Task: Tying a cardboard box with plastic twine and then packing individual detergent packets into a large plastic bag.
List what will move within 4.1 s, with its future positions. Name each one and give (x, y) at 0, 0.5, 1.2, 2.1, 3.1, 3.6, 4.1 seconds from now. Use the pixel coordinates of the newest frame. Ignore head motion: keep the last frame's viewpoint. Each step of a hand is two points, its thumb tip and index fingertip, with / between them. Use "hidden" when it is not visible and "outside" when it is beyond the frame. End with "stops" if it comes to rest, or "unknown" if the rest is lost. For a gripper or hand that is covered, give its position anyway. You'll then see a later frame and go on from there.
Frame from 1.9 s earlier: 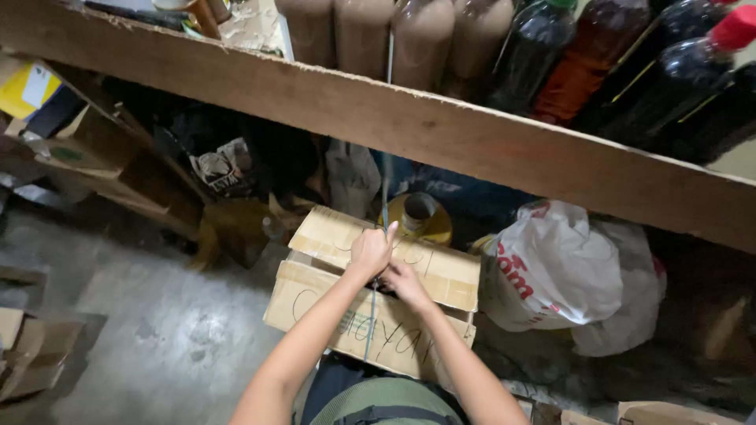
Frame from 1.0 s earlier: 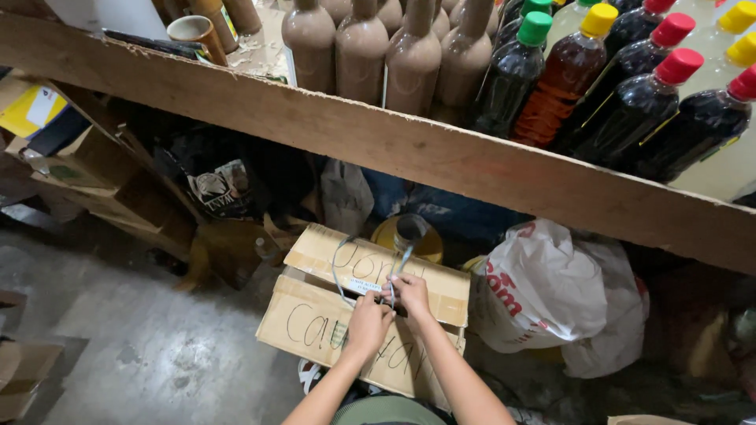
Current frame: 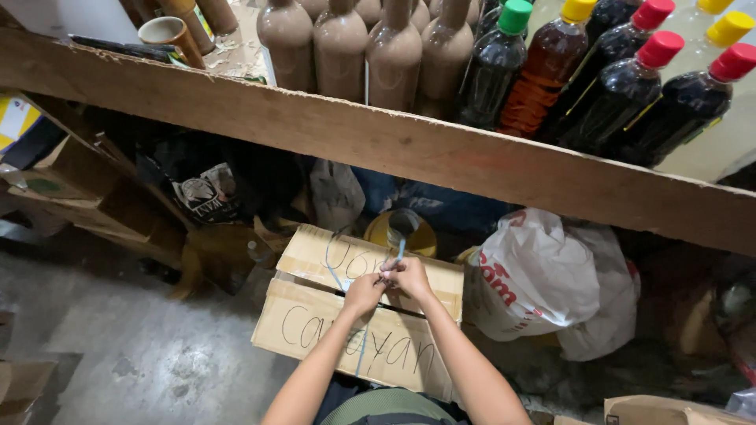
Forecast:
cardboard box with handwriting: (360, 313) (361, 310) (361, 292) (363, 296) (349, 298) stops
blue plastic twine: (385, 276) (380, 277) (372, 261) (369, 272) (360, 273) stops
left hand: (386, 284)/(384, 282) (383, 282)/(380, 281) (358, 266)/(349, 249) (363, 274)/(364, 279) (343, 255)/(351, 264) (346, 261)/(345, 270) (348, 263)/(349, 269)
right hand: (385, 273)/(383, 267) (385, 272)/(385, 266) (381, 259)/(381, 254) (373, 255)/(371, 257) (367, 264)/(367, 268) (368, 277)/(370, 279) (369, 263)/(372, 268)

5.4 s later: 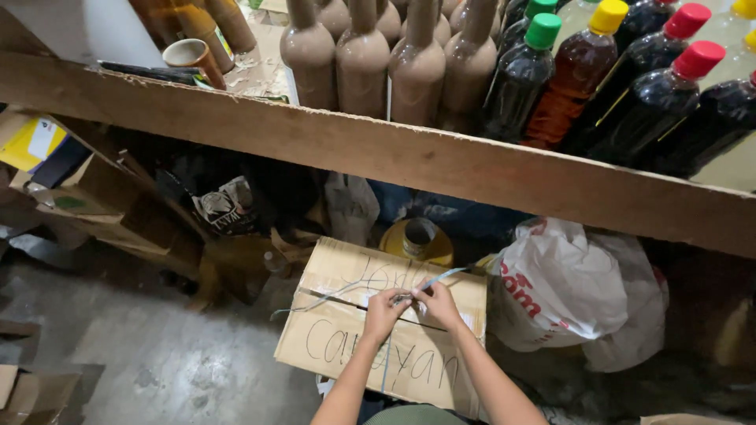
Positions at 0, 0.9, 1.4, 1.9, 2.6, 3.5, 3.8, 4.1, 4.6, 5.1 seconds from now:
cardboard box with handwriting: (384, 325) (382, 316) (379, 311) (378, 309) (373, 310) (368, 303) stops
blue plastic twine: (402, 297) (395, 293) (388, 292) (385, 293) (382, 293) (385, 283) (387, 288) (379, 285) stops
left hand: (411, 301)/(410, 293) (399, 295)/(399, 294) (381, 269)/(394, 273) (369, 269)/(375, 277) (364, 270)/(369, 279) (386, 261)/(388, 270) (402, 266)/(399, 273) (379, 276)/(382, 268) (375, 287)/(376, 275) (376, 281)/(374, 277)
right hand: (412, 290)/(415, 293) (407, 295)/(406, 273) (406, 291)/(411, 288) (401, 293)/(402, 289) (393, 291)/(393, 294) (380, 289)/(377, 288) (382, 289)/(379, 292) (377, 280)/(373, 276) stops

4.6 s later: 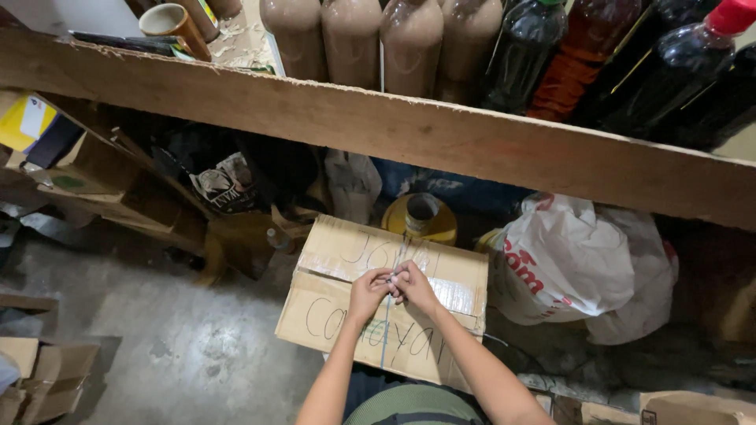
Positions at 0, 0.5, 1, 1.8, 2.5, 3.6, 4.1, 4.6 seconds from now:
blue plastic twine: (392, 282) (392, 281) (395, 280) (391, 282) (394, 277) (401, 280) (404, 283) (410, 281)
left hand: (392, 285)/(392, 272) (392, 278)/(391, 274) (396, 279)/(391, 273) (391, 280)/(389, 275) (392, 276)/(390, 272) (400, 279)/(401, 273) (404, 280)/(403, 279) (406, 275)/(407, 270)
right hand: (393, 278)/(396, 272) (394, 279)/(395, 274) (395, 284)/(396, 272) (390, 281)/(396, 266) (398, 278)/(406, 249) (403, 276)/(409, 265) (406, 288)/(410, 278) (412, 289)/(417, 285)

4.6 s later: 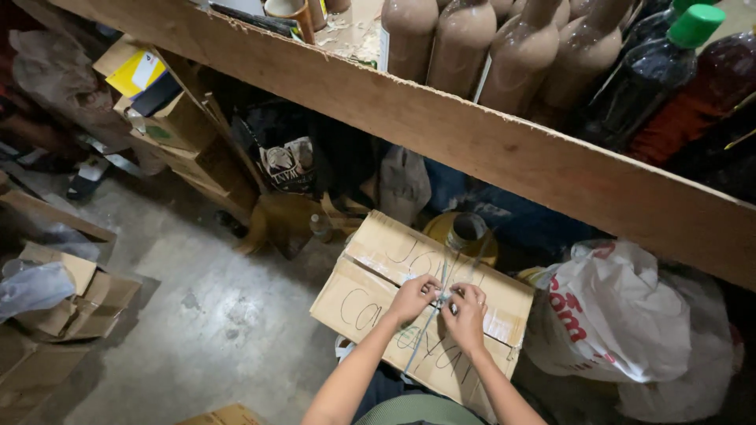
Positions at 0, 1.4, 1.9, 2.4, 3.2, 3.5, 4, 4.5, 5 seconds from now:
cardboard box with handwriting: (422, 311) (425, 314) (415, 313) (434, 323) (423, 279) (423, 279) (423, 279) hidden hidden
blue plastic twine: (441, 297) (438, 299) (432, 302) (443, 308) (413, 267) (413, 267) hidden hidden hidden
left hand: (438, 291)/(440, 287) (433, 289)/(432, 284) (422, 285)/(422, 282) (437, 312)/(437, 312) (397, 277)/(405, 260) (462, 409)/(480, 393) outside outside outside
right hand: (443, 306)/(448, 302) (439, 313)/(444, 312) (431, 321)/(440, 313) (426, 331)/(436, 323) (469, 417)/(491, 418) outside outside outside outside

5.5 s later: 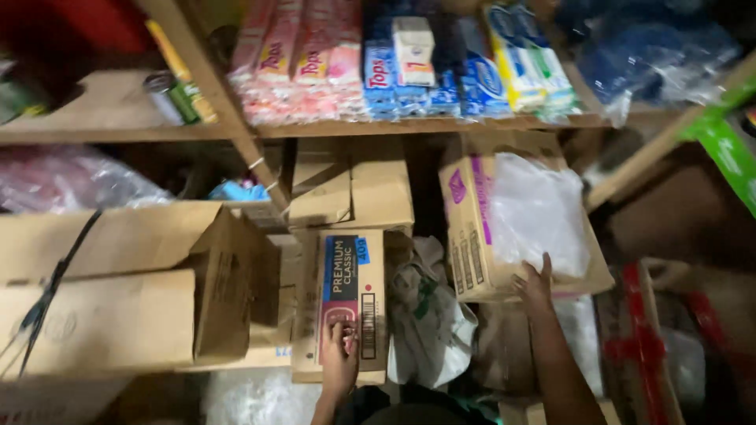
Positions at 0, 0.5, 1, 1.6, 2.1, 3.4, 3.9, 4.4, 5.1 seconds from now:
large translucent plastic bag: (537, 215) (540, 205) (503, 280) (476, 284) (425, 276) (371, 267) (359, 268) (368, 246) (409, 240)
small white carton: (413, 51) (413, 51) (413, 51) (413, 51) (413, 51) (343, 6) (258, 7) (261, 13) (261, 13)
left hand: (354, 337)/(349, 324) (382, 326)/(379, 315) (426, 276)/(420, 263) (457, 326)/(418, 282) (360, 299)/(357, 294) (329, 328)/(308, 310) (324, 351)/(315, 327) (361, 306)/(362, 275) (252, 287)/(258, 283)
right hand: (523, 264)/(545, 252) (515, 247)/(519, 233) (458, 319)/(449, 291) (504, 280)/(499, 273) (477, 272)/(489, 244) (338, 37)/outside (254, 41)/(274, 2) (381, 263)/(384, 255) (601, 222)/(589, 204)

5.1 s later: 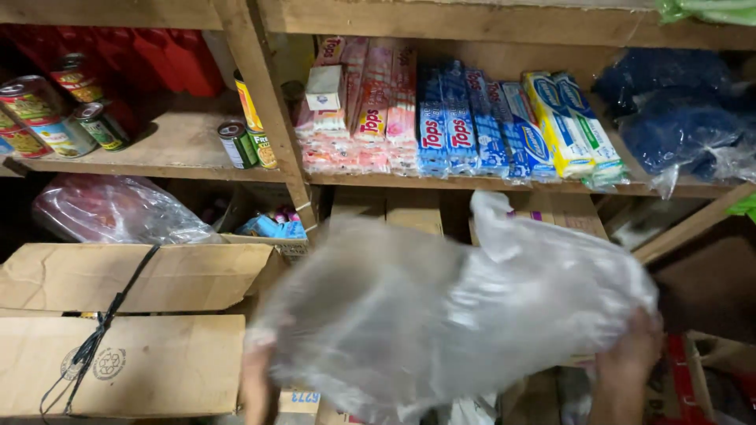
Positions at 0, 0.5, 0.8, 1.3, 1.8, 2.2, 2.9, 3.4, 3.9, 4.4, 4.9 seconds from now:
large translucent plastic bag: (449, 313) (421, 282) (424, 288) (401, 307) (390, 326) (402, 344) (407, 348) (436, 350) (439, 351) (415, 369) (442, 371)
left hand: (272, 343)/(277, 338) (427, 394)/(415, 330) (413, 354)/(377, 311) (357, 372)/(330, 330) (368, 373)/(369, 359) (338, 384)/(336, 359) (429, 374)/(393, 308) (377, 357)/(391, 332) (394, 359)/(390, 357) (341, 356)/(337, 320) (401, 387)/(400, 338)
right hand: (641, 303)/(623, 280) (416, 344)/(407, 325) (459, 327)/(442, 313) (518, 298)/(516, 291) (431, 361)/(439, 304) (443, 356)/(437, 338) (451, 340)/(442, 335) (489, 352)/(475, 325) (417, 370)/(409, 319) (426, 361)/(424, 352) (424, 375)/(414, 348)

